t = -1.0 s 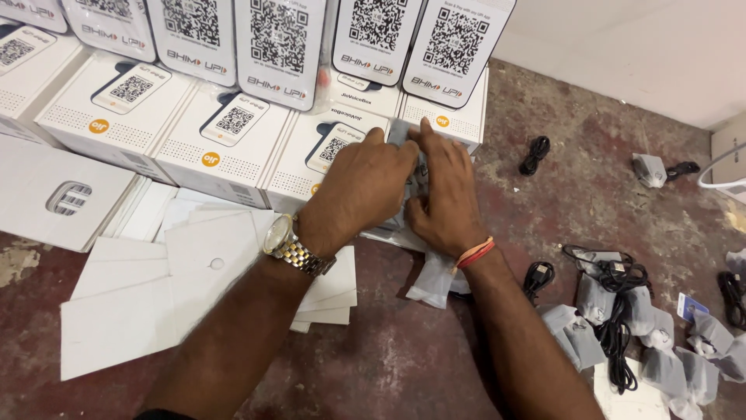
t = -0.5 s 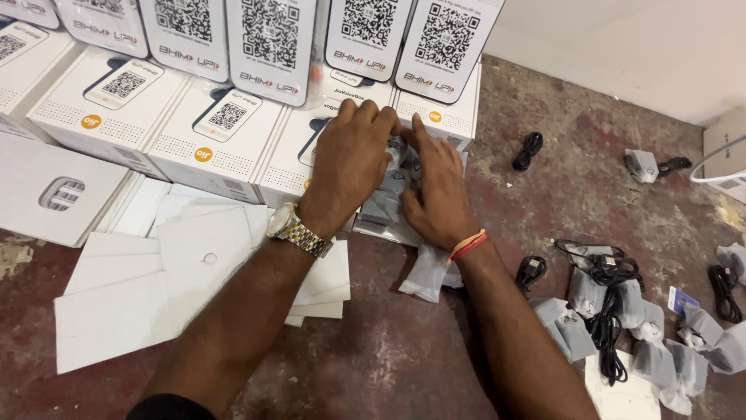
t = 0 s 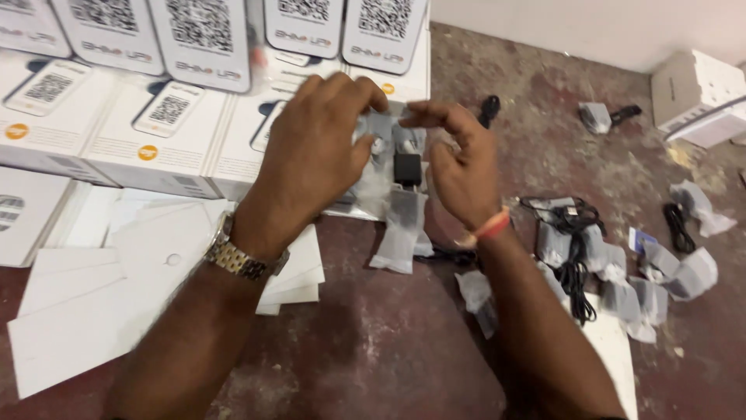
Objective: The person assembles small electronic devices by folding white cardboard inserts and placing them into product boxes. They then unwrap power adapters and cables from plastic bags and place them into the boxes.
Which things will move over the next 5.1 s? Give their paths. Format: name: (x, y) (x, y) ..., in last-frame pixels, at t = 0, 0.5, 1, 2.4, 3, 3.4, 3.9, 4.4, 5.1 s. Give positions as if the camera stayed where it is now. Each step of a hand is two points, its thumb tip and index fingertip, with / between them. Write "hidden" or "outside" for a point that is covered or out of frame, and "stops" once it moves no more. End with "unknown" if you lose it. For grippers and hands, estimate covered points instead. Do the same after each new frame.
power adapter in plastic bag: hidden (510, 269) (510, 269) (413, 138) (432, 121) (424, 129) (387, 111) (383, 110) (380, 116)
left hand: (369, 144)/(375, 111) (414, 246)/(425, 237) (486, 286)/(485, 254) (399, 170)/(404, 152) (405, 154)/(422, 144) (408, 151)/(417, 116) (387, 132)/(386, 78) (378, 125)/(373, 85) (421, 223)/(445, 179)
right hand: (439, 151)/(417, 108) (484, 280)/(515, 227) (528, 277)/(561, 230) (411, 158)/(416, 116) (435, 138)/(434, 108) (424, 140)/(426, 106) (418, 143)/(447, 92) (388, 164)/(418, 95) (495, 237)/(518, 179)

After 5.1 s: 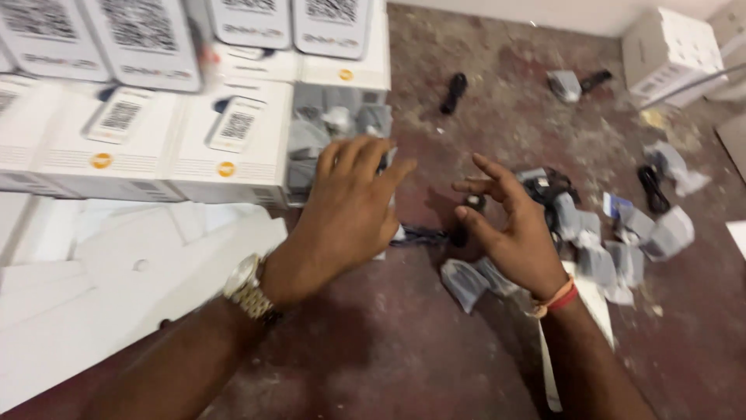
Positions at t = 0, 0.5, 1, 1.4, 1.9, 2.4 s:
power adapter in plastic bag: (464, 283) (483, 292) (465, 287) (384, 116) (379, 115) (378, 108)
left hand: (387, 212)/(405, 166) (474, 325)/(489, 276) (462, 306)/(477, 276) (394, 121)/(378, 101) (384, 141)/(380, 100) (379, 133)/(379, 113)
right hand: (462, 218)/(478, 159) (538, 278)/(562, 224) (496, 239)/(504, 195) (417, 163)/(416, 127) (393, 147)/(414, 99) (393, 141)/(406, 99)

